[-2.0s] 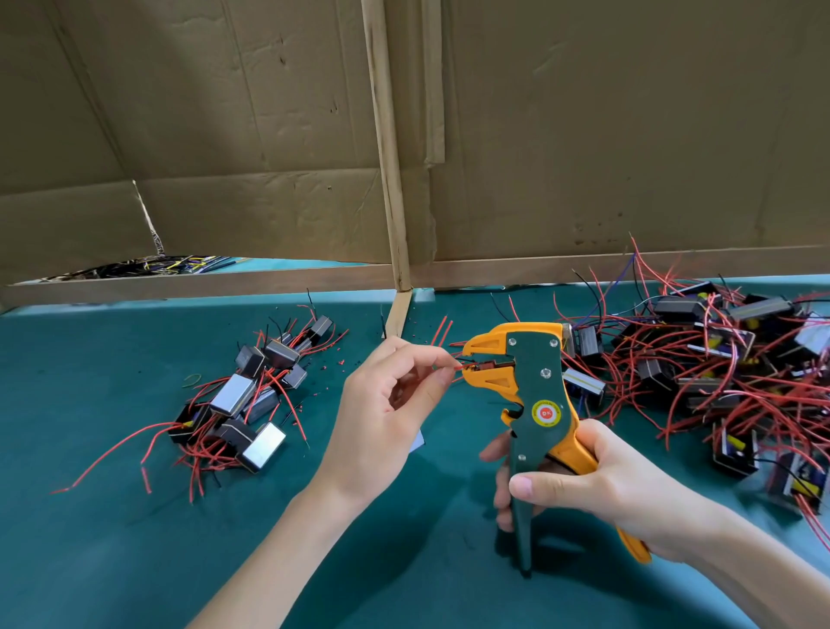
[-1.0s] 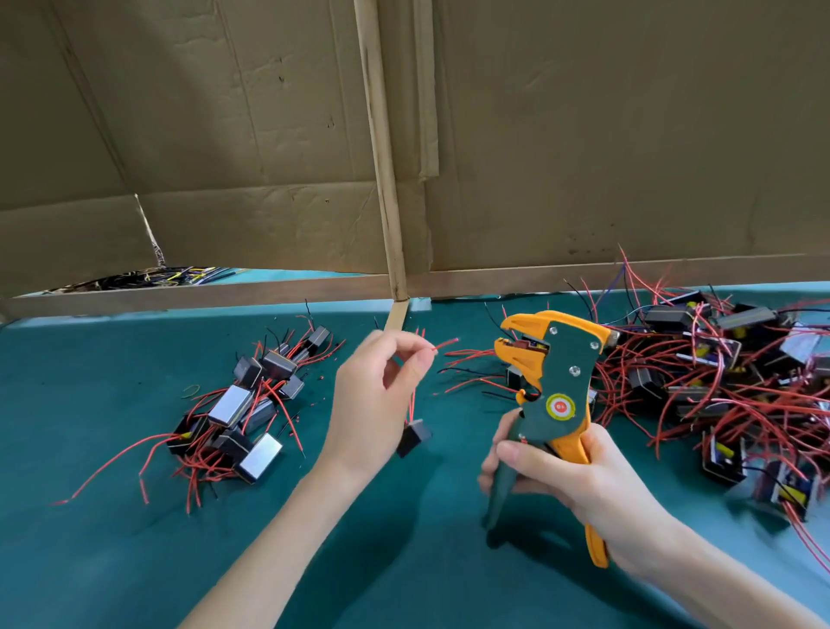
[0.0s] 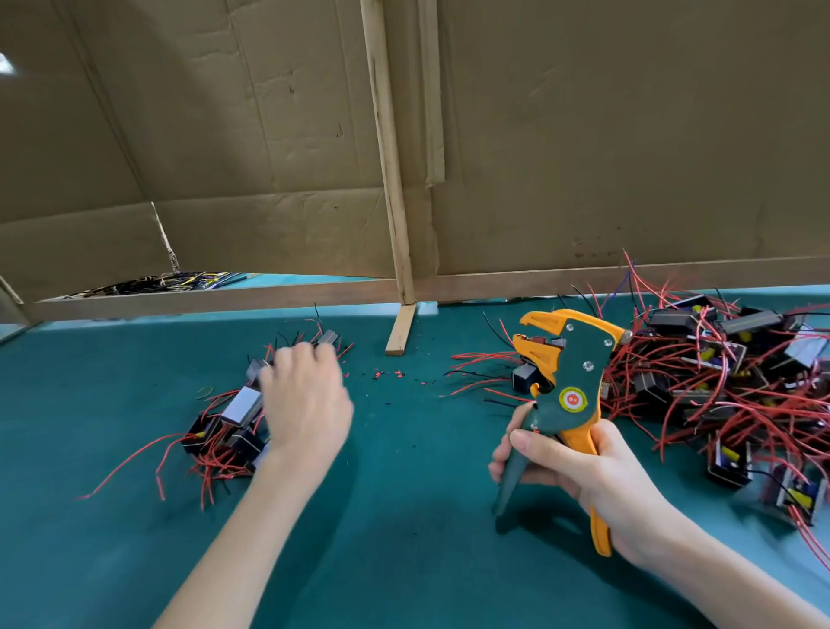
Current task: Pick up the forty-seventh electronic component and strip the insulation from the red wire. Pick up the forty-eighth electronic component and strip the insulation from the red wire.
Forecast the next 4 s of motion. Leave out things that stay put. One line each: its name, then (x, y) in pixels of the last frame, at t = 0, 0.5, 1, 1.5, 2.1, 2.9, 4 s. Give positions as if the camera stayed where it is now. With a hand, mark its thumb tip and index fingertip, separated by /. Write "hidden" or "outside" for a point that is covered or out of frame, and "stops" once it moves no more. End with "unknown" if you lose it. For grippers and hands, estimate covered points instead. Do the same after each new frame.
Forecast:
green and orange wire stripper: (568, 394) (573, 391) (577, 387) (575, 387) (548, 400) (539, 404) (526, 420)
small black component with wires: (306, 382) (310, 377) (431, 419) (421, 427) (423, 435) (433, 428) (412, 429)
left hand: (335, 379)/(325, 358) (310, 392)/(295, 378) (414, 432)/(427, 417) (408, 405)/(411, 386) (438, 398)/(437, 388) (425, 376)/(428, 387) (442, 373)/(445, 380)
right hand: (514, 441)/(508, 436) (519, 434)/(513, 431) (525, 429)/(515, 426) (523, 427)/(513, 423) (491, 458)/(495, 450) (495, 464)/(487, 462) (489, 488)/(485, 485)

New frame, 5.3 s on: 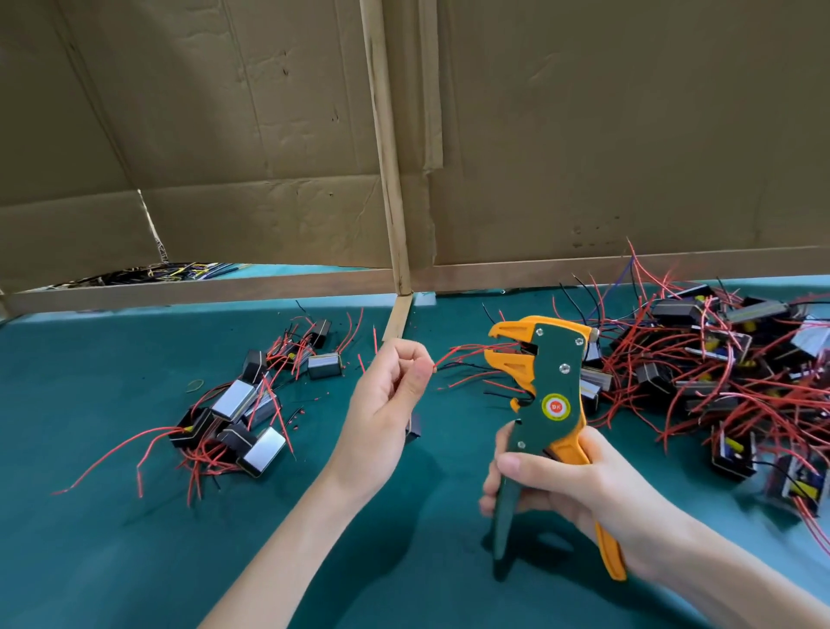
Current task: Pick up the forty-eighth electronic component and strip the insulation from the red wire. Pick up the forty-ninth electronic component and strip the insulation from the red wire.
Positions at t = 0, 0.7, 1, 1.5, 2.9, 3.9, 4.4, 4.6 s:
green and orange wire stripper: (550, 402) (530, 422) (530, 423) (538, 429) (582, 383) (603, 369) (594, 373) (587, 374)
small black component with wires: (412, 427) (412, 426) (409, 427) (410, 431) (542, 342) stops
small black component with wires: (324, 364) (324, 364) (324, 364) (324, 364) hidden (440, 401) (445, 397) (458, 378)
left hand: (430, 354)/(433, 373) (453, 366)/(455, 378) (450, 373)/(456, 379) (451, 375)/(460, 385) (344, 360)/(333, 336) (381, 380)/(400, 390) (468, 363)/(469, 355) (471, 337)/(480, 331)
right hand: (495, 472)/(493, 462) (484, 499)/(484, 486) (481, 501)/(485, 490) (479, 480)/(523, 509) (521, 435)/(512, 425) (541, 410)/(531, 402) (528, 419)/(524, 411) (529, 421)/(520, 418)

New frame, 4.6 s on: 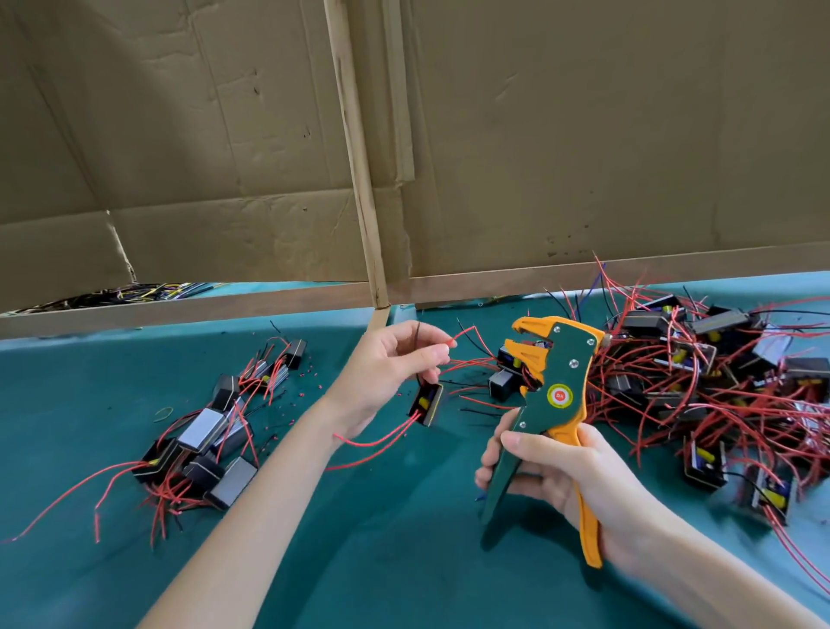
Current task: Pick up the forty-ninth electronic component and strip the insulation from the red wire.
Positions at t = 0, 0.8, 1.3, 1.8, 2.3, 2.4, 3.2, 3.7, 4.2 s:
green and orange wire stripper: (555, 392) (539, 416) (539, 422) (556, 390) (548, 391) (541, 396) (535, 403) (535, 404) (534, 410)
small black component with wires: (425, 402) (422, 409) (415, 410) (424, 417) (413, 408) (417, 409) (411, 401) (417, 416) (408, 418)
left hand: (443, 355)/(451, 349) (461, 359)/(461, 365) (454, 366)/(458, 373) (449, 346)/(454, 381) (422, 372)/(441, 372) (430, 376)/(446, 364) (447, 355)/(456, 350) (455, 358)/(457, 356) (459, 364)/(458, 370)
right hand: (500, 442)/(492, 438) (489, 481)/(480, 468) (484, 481)/(498, 489) (491, 452)/(494, 447) (498, 447)/(490, 445) (496, 455)/(488, 452) (486, 470)/(480, 461) (486, 474)/(480, 462) (485, 484)/(479, 469)

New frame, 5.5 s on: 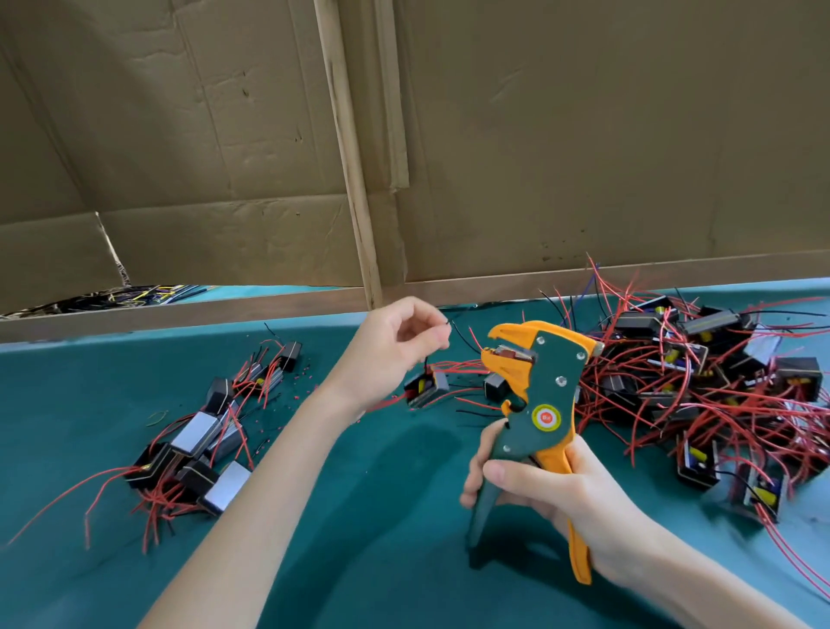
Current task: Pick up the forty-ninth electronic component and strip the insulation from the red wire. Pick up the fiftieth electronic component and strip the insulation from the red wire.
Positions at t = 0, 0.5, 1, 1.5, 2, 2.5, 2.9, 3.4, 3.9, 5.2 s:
green and orange wire stripper: (541, 412) (546, 413) (553, 394) (553, 393) (552, 395) (552, 394) (551, 392) (544, 401) stops
small black component with wires: (288, 357) (288, 357) (320, 379) (350, 401) (378, 421) (401, 406) (421, 398) (416, 397) (421, 397) (402, 402)
left hand: (447, 332)/(447, 334) (517, 375)/(526, 373) (312, 367)/(300, 339) (318, 342)/(317, 319) (402, 406)/(393, 373) (417, 372)/(429, 363) (442, 344)/(455, 339) (463, 348)/(456, 349) (460, 351)/(467, 346) (453, 374)/(447, 365)
right hand: (482, 475)/(479, 461) (486, 474)/(480, 456) (497, 445)/(486, 440) (496, 443)/(487, 438) (496, 447)/(486, 440) (499, 445)/(490, 441) (498, 445)/(488, 438) (491, 461)/(481, 451) (491, 459)/(481, 448) (476, 471)/(528, 492)

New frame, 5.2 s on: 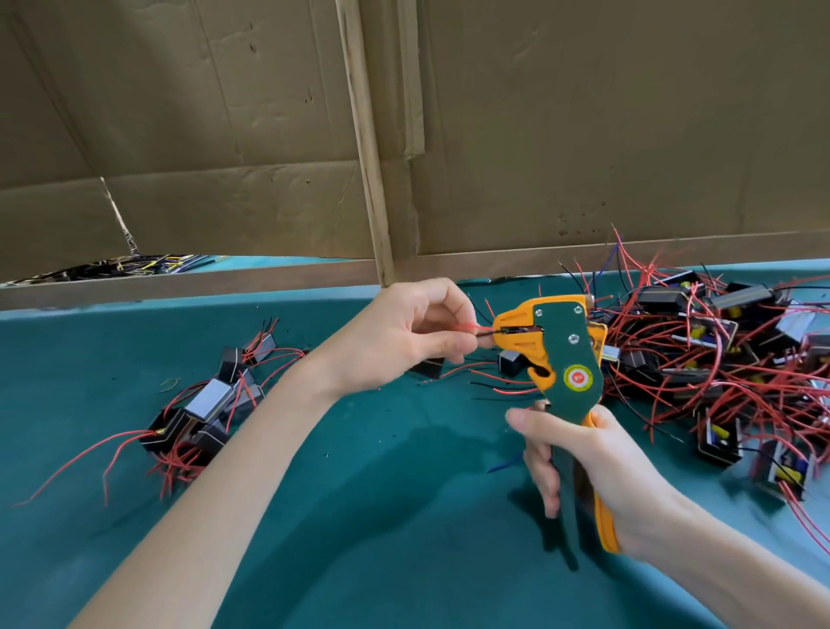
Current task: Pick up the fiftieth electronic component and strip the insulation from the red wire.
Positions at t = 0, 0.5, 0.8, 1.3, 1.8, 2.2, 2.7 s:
small black component with wires: (428, 366) (425, 349) (430, 365) (429, 367) (433, 370) (399, 376) (405, 370)
left hand: (474, 344)/(468, 333) (473, 321)/(485, 306) (490, 332)/(503, 314) (484, 339)/(500, 319) (487, 341)/(504, 328) (434, 332)/(446, 333) (410, 348)/(397, 311)
right hand: (496, 440)/(550, 463) (516, 430)/(508, 426) (501, 443)/(495, 439) (504, 438)/(508, 444) (509, 429)/(540, 466) (515, 428)/(498, 419) (527, 406)/(521, 397)

